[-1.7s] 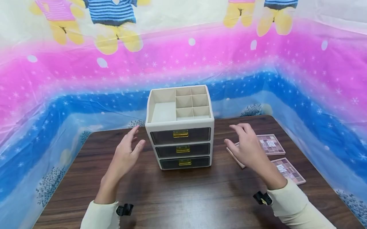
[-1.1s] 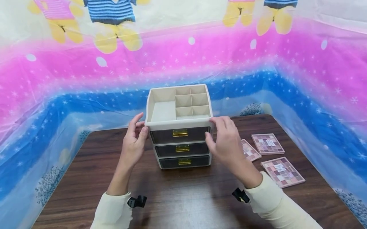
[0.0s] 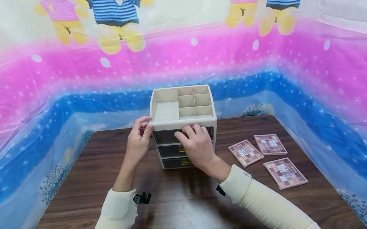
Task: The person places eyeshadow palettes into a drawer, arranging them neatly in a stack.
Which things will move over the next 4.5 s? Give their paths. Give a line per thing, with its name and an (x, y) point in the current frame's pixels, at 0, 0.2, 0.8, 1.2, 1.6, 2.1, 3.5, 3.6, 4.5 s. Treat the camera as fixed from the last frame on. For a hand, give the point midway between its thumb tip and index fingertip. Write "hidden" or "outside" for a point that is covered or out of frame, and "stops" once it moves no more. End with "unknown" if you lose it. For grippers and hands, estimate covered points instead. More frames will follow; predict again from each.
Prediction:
translucent gray drawer with gold handle: (182, 135) (183, 137) (184, 143) (185, 148) (185, 152) stops
pink square eyeshadow palette: (245, 153) (245, 153) (245, 153) (245, 153) (245, 153) (245, 153) (243, 151) (244, 151) (244, 138)
right hand: (176, 131) (177, 133) (178, 145) (179, 155) (178, 162) (184, 164) (235, 153) (236, 153) (236, 136)

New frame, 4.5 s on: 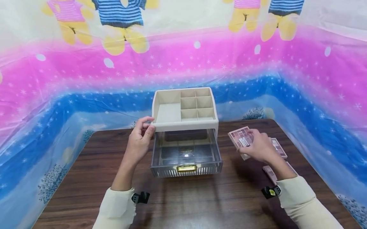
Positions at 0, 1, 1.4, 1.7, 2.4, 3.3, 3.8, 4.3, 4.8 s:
pink square eyeshadow palette: (244, 141) (206, 127) (198, 138) (198, 143) (195, 153) stops
pink square eyeshadow palette: (276, 148) (276, 148) (276, 148) (276, 148) (276, 148) (276, 148) (268, 145) (268, 146) (260, 130)
right hand: (237, 138) (201, 130) (194, 141) (194, 143) (235, 130) (261, 143) (261, 146) (261, 145) (253, 130)

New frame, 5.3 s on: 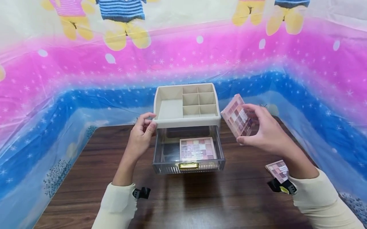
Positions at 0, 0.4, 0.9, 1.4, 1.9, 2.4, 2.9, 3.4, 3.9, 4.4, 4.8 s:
pink square eyeshadow palette: (239, 118) (218, 123) (204, 132) (201, 144) (196, 147) stops
pink square eyeshadow palette: (280, 171) (280, 171) (280, 171) (280, 171) (280, 171) (280, 171) (285, 174) (285, 172) (283, 169) (270, 147) (244, 130)
right hand: (233, 122) (216, 128) (204, 135) (201, 140) (229, 132) (258, 147) (270, 164) (271, 169) (271, 164) (259, 144) (235, 130)

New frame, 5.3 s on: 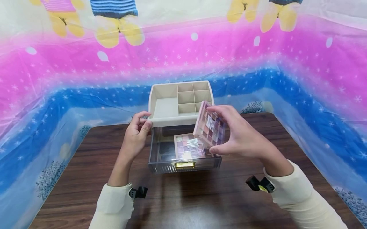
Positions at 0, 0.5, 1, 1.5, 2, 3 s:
translucent gray drawer with gold handle: (184, 149) (184, 149) (184, 149) (184, 150) (184, 150) (183, 141)
pink square eyeshadow palette: (211, 127) (200, 133) (193, 144) (193, 144) (193, 144) (192, 131)
right hand: (204, 129) (194, 134) (198, 135) (187, 161) (179, 164) (177, 142)

